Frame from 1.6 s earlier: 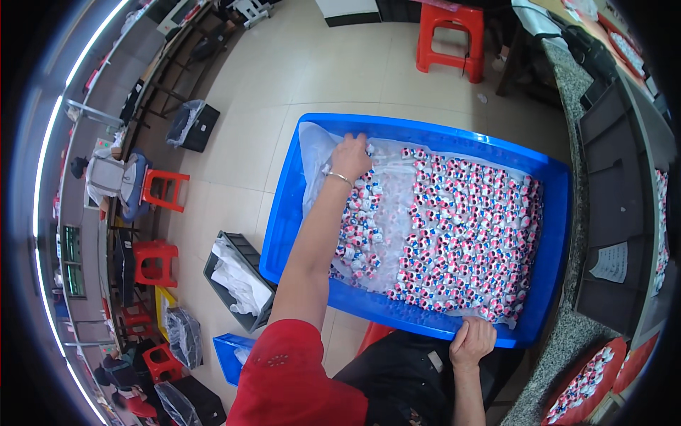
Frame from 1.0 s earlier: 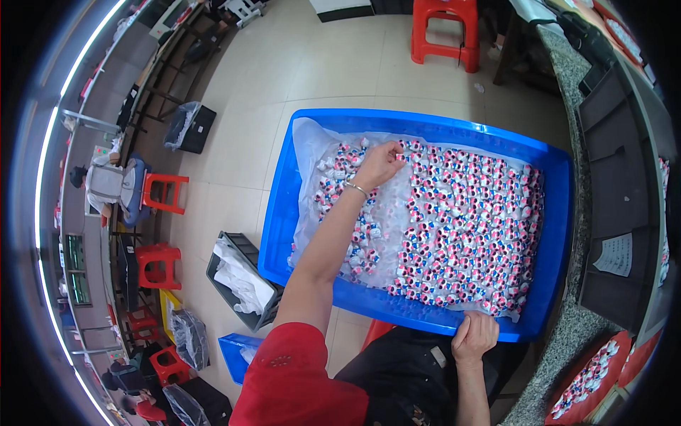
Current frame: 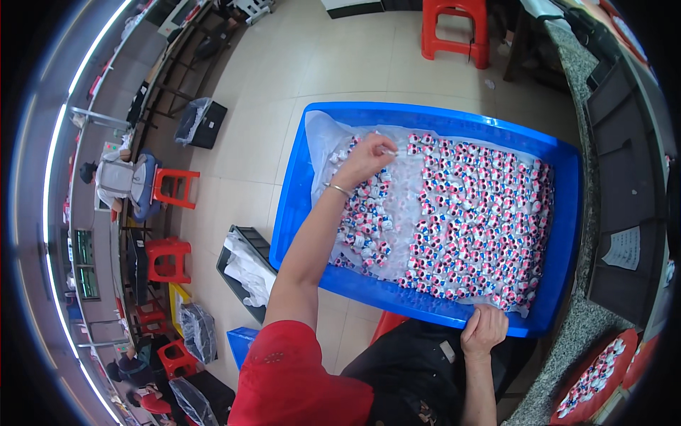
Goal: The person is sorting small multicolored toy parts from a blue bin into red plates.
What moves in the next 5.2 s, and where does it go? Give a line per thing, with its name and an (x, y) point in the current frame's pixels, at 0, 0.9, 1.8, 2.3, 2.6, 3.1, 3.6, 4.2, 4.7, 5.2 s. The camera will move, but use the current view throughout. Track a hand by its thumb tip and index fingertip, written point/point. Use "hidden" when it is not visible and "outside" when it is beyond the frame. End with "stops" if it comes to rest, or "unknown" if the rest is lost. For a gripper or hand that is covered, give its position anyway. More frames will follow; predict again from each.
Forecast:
small white, pink and blue toy part: (387, 151) (411, 160) hidden hidden hidden hidden hidden hidden hidden hidden
small white, pink and blue toy part: hidden hidden hidden hidden hidden hidden hidden (390, 191) (412, 203) (412, 203)
left hand: (389, 159)/(391, 153) (385, 177)/(386, 172) (411, 176)/(407, 167) (372, 162)/(367, 156) (363, 173)/(362, 163) (403, 196)/(403, 184) (375, 177)/(381, 167) (389, 195)/(387, 185) (378, 191)/(379, 185) (381, 195)/(388, 189)

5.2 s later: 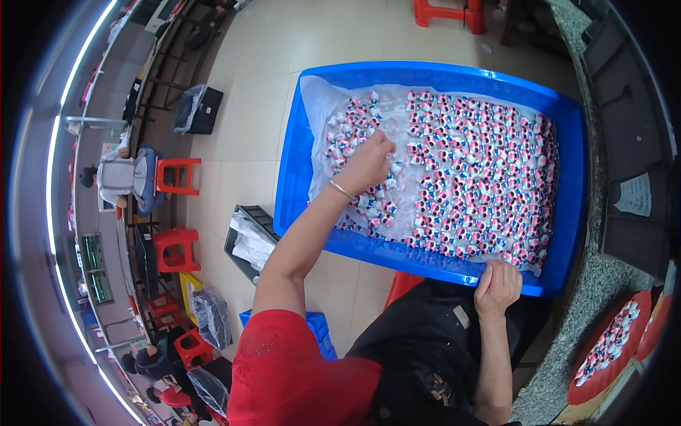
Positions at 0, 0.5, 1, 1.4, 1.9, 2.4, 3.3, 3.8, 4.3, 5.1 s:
small white, pink and blue toy part: hidden hidden hidden hidden hidden hidden (396, 177) (410, 197) hidden hidden
left hand: (385, 155)/(391, 148) (396, 174)/(395, 161) (409, 180)/(406, 171) (415, 172)/(411, 166) (369, 152)/(360, 144) (408, 191)/(414, 181) (394, 187)/(399, 176) (405, 201)/(410, 191) (382, 206)/(391, 205) (389, 217)/(393, 206)

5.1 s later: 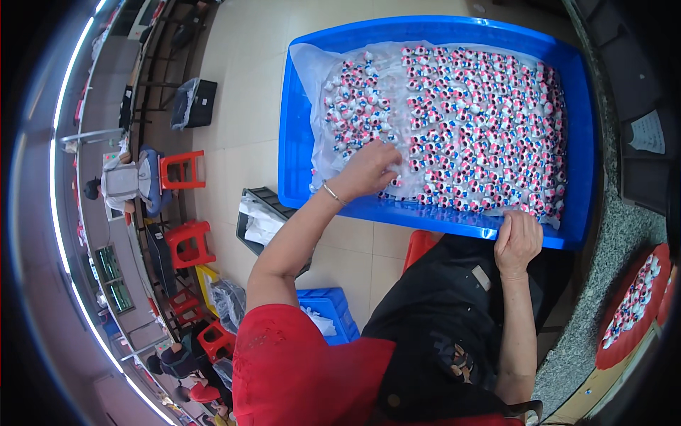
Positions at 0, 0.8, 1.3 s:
small white, pink and blue toy part: (395, 180) (420, 182) (413, 178)
left hand: (396, 176)/(398, 164) (411, 187)/(420, 175) (387, 145)/(390, 136)

